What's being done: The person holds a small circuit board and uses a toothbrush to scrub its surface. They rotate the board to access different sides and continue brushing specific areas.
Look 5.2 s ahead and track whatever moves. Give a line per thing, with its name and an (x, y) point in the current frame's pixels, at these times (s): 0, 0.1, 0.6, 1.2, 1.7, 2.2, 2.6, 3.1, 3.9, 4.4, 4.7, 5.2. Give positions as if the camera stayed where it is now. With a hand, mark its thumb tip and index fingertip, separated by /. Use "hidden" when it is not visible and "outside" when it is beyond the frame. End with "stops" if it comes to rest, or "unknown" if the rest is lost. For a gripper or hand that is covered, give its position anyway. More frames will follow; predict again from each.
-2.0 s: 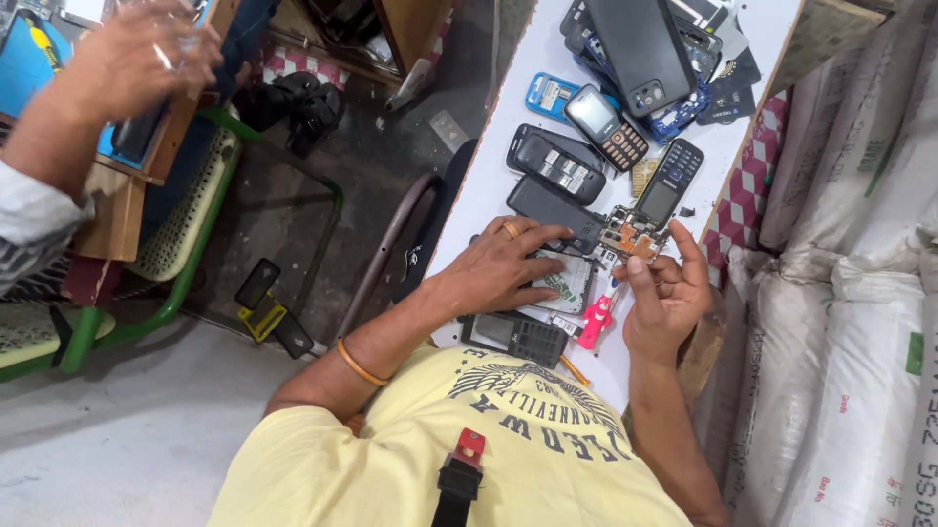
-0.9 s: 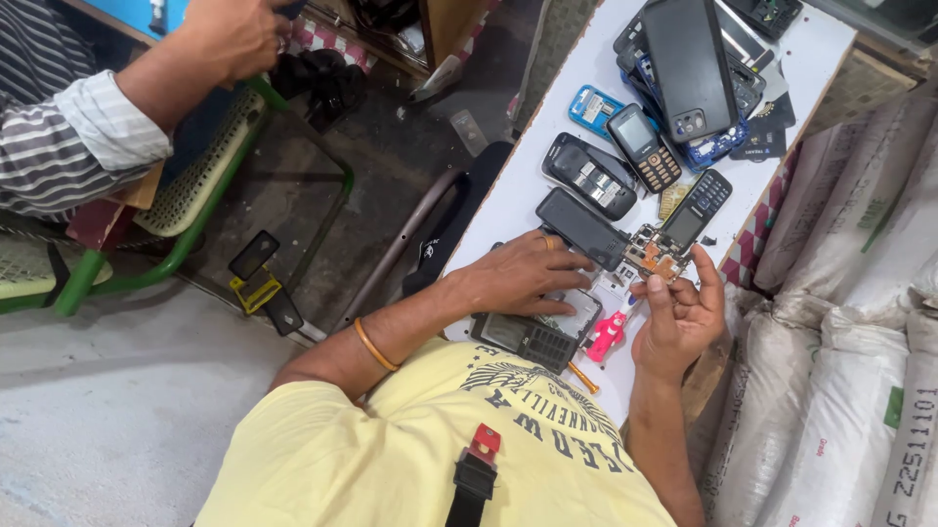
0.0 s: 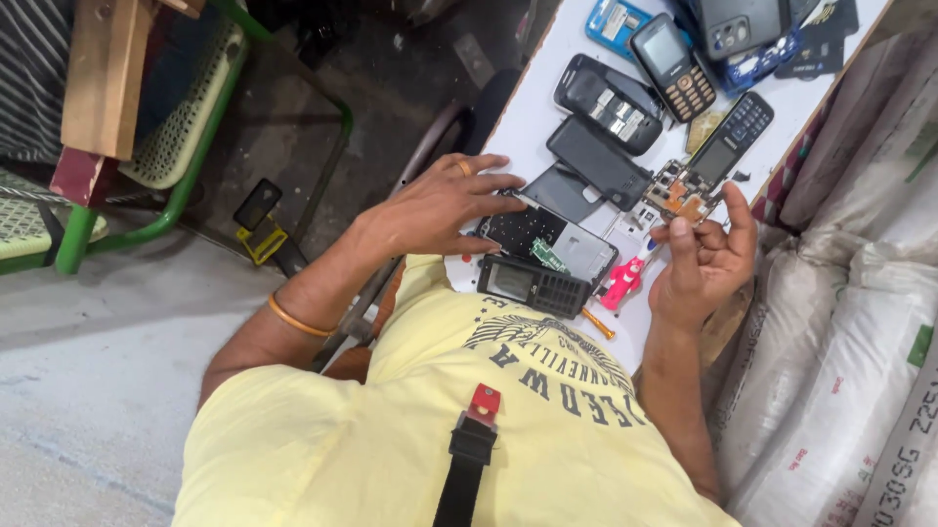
small circuit board with copper foil: (679, 196) (679, 197) (674, 198) (678, 198) (677, 203) (675, 205) (665, 212) (651, 221) (649, 229) stops
open smartphone chassis with green strip: (548, 246) (548, 245) (559, 230) stops
left hand: (490, 251)/(519, 208) (488, 251)/(519, 207) (498, 247)/(529, 190) (597, 472)/(629, 492) (690, 397)/(781, 461) (739, 374)/(764, 345) (720, 271)/(760, 232) (629, 269)/(654, 191) (626, 235)/(644, 200) (628, 241)/(644, 211) stops
right hand: (679, 222)/(728, 188) (679, 221)/(728, 187) (669, 226)/(715, 191) (678, 223)/(728, 186) (679, 232)/(727, 193) (676, 233)/(724, 195) (677, 238)/(727, 200) (656, 249)/(701, 207) (669, 246)/(664, 230) (677, 243)/(668, 233) stops

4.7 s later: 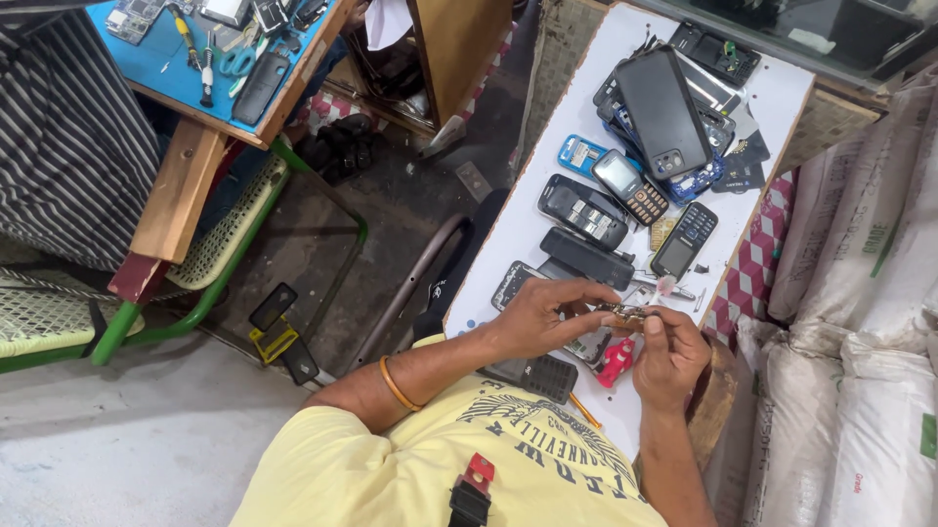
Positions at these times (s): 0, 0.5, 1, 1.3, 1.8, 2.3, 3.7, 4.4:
small circuit board with copper foil: (624, 312) (628, 312) (626, 310) (620, 305) (614, 305) (628, 304) (628, 297) (620, 293)
left hand: (603, 321)/(615, 296) (605, 320)/(617, 295) (604, 323)/(610, 294) (596, 309)/(601, 293) (596, 308)/(603, 287) (601, 311)/(605, 291) (605, 304)/(601, 303) (601, 302)/(608, 263)
right hand: (654, 321)/(647, 311) (657, 320)/(650, 315) (653, 321)/(651, 311) (623, 322)/(650, 285) (610, 329)/(644, 291) (620, 326)/(657, 289) (624, 322)/(662, 283) (620, 322)/(661, 281)

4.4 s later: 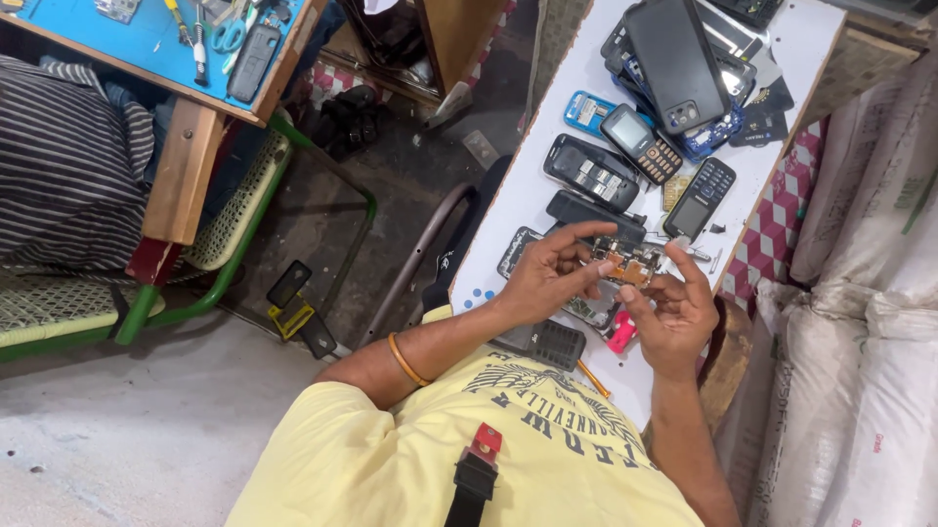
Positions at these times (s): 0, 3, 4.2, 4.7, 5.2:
small circuit board with copper foil: (626, 262) (624, 269) (602, 227) (611, 254) (610, 252)
right hand: (627, 291)/(670, 248) (620, 298)/(644, 270) (621, 291)/(659, 250) (626, 289)/(648, 260) (626, 288)/(646, 262)

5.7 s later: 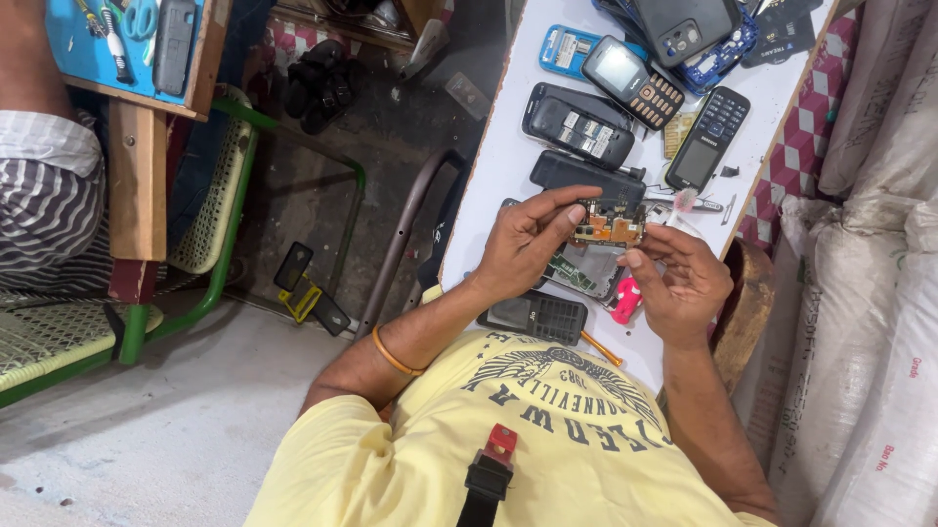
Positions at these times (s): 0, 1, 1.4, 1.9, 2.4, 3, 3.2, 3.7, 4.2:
small circuit board with copper foil: (608, 222) (616, 222) (620, 227) (617, 231) (612, 234) (608, 248) (608, 230) (601, 212) (576, 196)
left hand: (579, 214)/(598, 192) (597, 251)/(601, 180) (590, 225)/(596, 235) (585, 222)/(593, 234) (595, 239)/(600, 235) (596, 253)/(608, 225) (580, 231)/(602, 190) (572, 206)/(585, 177) (548, 192)/(555, 159)
right hand: (635, 253)/(652, 226) (634, 252)/(651, 228) (644, 248)/(652, 234) (612, 266)/(651, 215) (614, 270)/(647, 223) (633, 255)/(646, 245) (632, 254)/(641, 248) (655, 239)/(672, 232) (756, 251)/(771, 241)

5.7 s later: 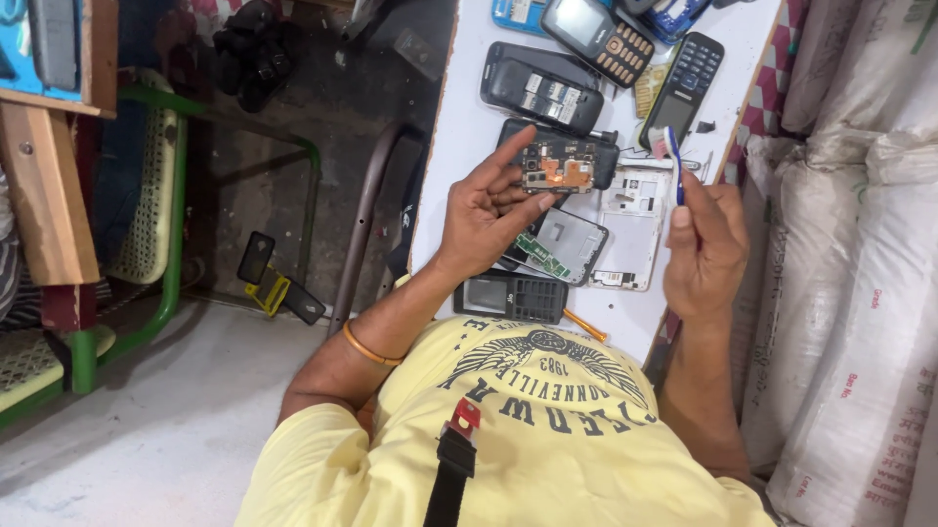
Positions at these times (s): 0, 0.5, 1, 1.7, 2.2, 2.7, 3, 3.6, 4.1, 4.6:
small circuit board with copper foil: (558, 167) (565, 177) (558, 169) (559, 169) (543, 151) (545, 151) (545, 152) (546, 157) stops
pink and blue toothbrush: (680, 190) (617, 203) (620, 201) (657, 196) (724, 177) (732, 166) (771, 158) (776, 143) (772, 143) (719, 182)
left hand: (545, 201)/(529, 127) (552, 210)/(543, 141) (547, 203)/(535, 134) (547, 203)/(534, 135) (504, 172)/(532, 175) (508, 173)/(535, 178) (509, 174)/(535, 180) (512, 176)/(536, 184) (513, 177)/(536, 189) (521, 180)/(536, 193)
right hand: (669, 208)/(680, 177) (612, 210)/(616, 188) (620, 209)/(625, 193) (660, 201)/(682, 177) (706, 195)/(720, 176) (696, 191)/(719, 167) (714, 179)/(755, 150) (714, 166)/(754, 137) (727, 163)/(757, 134) (692, 200)/(707, 178)

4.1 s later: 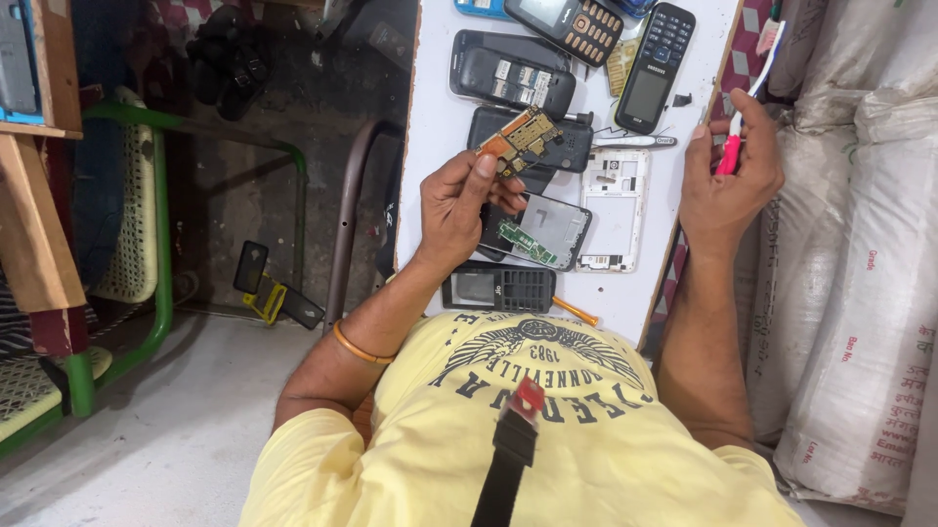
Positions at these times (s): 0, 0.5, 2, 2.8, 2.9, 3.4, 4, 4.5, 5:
small circuit board with copper foil: (517, 141) (523, 140) (535, 152) (551, 193) (562, 183) (563, 170) (530, 172) (512, 189) (518, 195)
pink and blue toothbrush: (743, 107) (694, 149) (554, 194) (595, 172) (603, 168) (605, 169) (599, 177) (561, 209) (569, 199)
left hand: (484, 164)/(510, 174) (493, 166)/(510, 178) (501, 171)/(520, 182) (514, 166)/(532, 191) (521, 176)/(540, 181) (541, 198)/(545, 138) (539, 230)/(531, 125) (510, 237)/(523, 135) (508, 242)/(534, 145)
right hand: (705, 131)/(733, 99) (670, 172)/(683, 149) (582, 194)/(579, 187) (579, 202)/(594, 173) (589, 194)/(607, 169) (584, 193)/(606, 176) (587, 193)/(613, 152) (555, 225)/(555, 199) (562, 208)/(566, 177)

